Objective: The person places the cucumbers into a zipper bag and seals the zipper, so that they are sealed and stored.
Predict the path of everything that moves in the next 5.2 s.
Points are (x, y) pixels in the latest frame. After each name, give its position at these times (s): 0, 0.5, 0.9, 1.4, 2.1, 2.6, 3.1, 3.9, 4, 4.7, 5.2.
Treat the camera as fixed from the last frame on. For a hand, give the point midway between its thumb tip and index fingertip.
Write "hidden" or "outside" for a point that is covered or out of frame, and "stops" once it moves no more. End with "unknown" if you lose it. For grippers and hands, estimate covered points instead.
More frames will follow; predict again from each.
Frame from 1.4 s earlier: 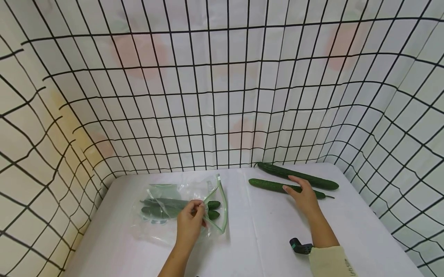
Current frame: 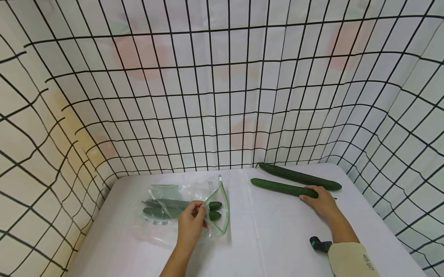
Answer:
green cucumber with straight stem: (289, 189) (288, 190) (289, 192) (288, 195) (277, 207) (266, 214) (259, 216) (250, 220) (248, 220) (233, 223) (227, 223)
right hand: (304, 190) (308, 193) (308, 197) (307, 200) (300, 210) (290, 214) (284, 217) (272, 219) (270, 218) (256, 220) (250, 220)

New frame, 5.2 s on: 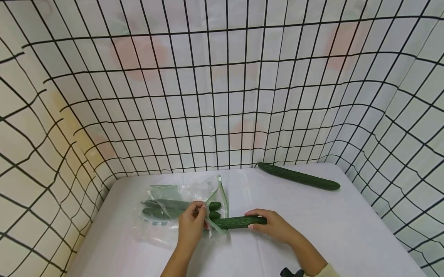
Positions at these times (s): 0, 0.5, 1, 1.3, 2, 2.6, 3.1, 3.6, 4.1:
green cucumber with straight stem: (226, 223) (229, 223) (224, 223) (219, 222) (209, 222) (206, 221) (200, 222) (190, 223) (182, 226)
right hand: (249, 220) (253, 219) (250, 218) (245, 218) (233, 217) (236, 216) (231, 216) (224, 214) (221, 223)

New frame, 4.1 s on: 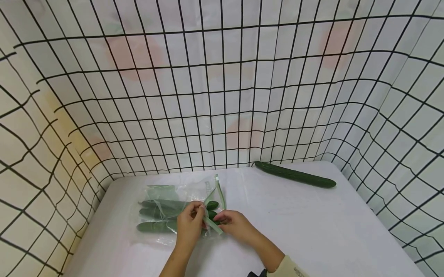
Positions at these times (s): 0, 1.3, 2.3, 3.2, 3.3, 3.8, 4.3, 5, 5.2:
right hand: (219, 222) (219, 216) (238, 193) (268, 175) (271, 174) (284, 172) (298, 170) (313, 172) (317, 175)

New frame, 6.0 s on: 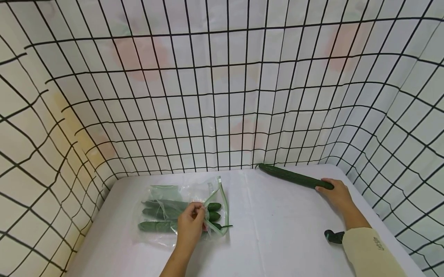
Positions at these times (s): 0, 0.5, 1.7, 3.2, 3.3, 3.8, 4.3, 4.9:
dark green cucumber with curled stem: (298, 178) (298, 180) (297, 186) (276, 201) (274, 201) (266, 204) (258, 204) (246, 202)
right hand: (321, 182) (321, 185) (322, 192) (305, 202) (303, 202) (295, 203) (286, 203) (274, 202)

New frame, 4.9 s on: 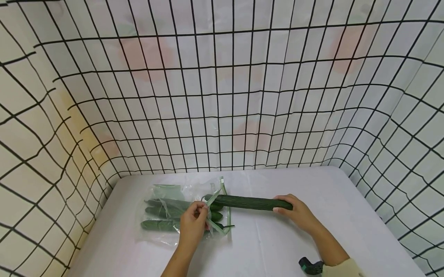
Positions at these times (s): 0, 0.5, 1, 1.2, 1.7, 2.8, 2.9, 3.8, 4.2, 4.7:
dark green cucumber with curled stem: (248, 202) (240, 201) (231, 199) (227, 198) (221, 197) (214, 196) (212, 196) (204, 196) (200, 195) (192, 196)
right hand: (277, 202) (268, 200) (257, 200) (254, 199) (248, 196) (246, 192) (243, 191) (240, 193) (237, 192) (230, 195)

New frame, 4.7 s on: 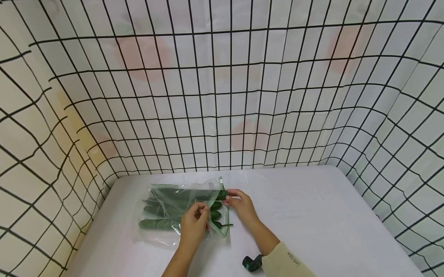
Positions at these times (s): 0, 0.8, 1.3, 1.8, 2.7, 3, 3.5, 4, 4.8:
clear zipper bag with green trim: (182, 212) (182, 212) (182, 213) (183, 210) (206, 205) (212, 206) (216, 192) (220, 192) (223, 192)
dark green cucumber with curled stem: (191, 195) (184, 195) (183, 195) (184, 197) (214, 203) (218, 210) hidden hidden hidden
left hand: (212, 207) (213, 207) (211, 203) (210, 193) (201, 165) (201, 163) (189, 154) (196, 158) (225, 154)
right hand: (229, 194) (228, 199) (237, 194) (249, 185) (231, 184) (245, 185) (258, 158) (258, 151) (253, 152)

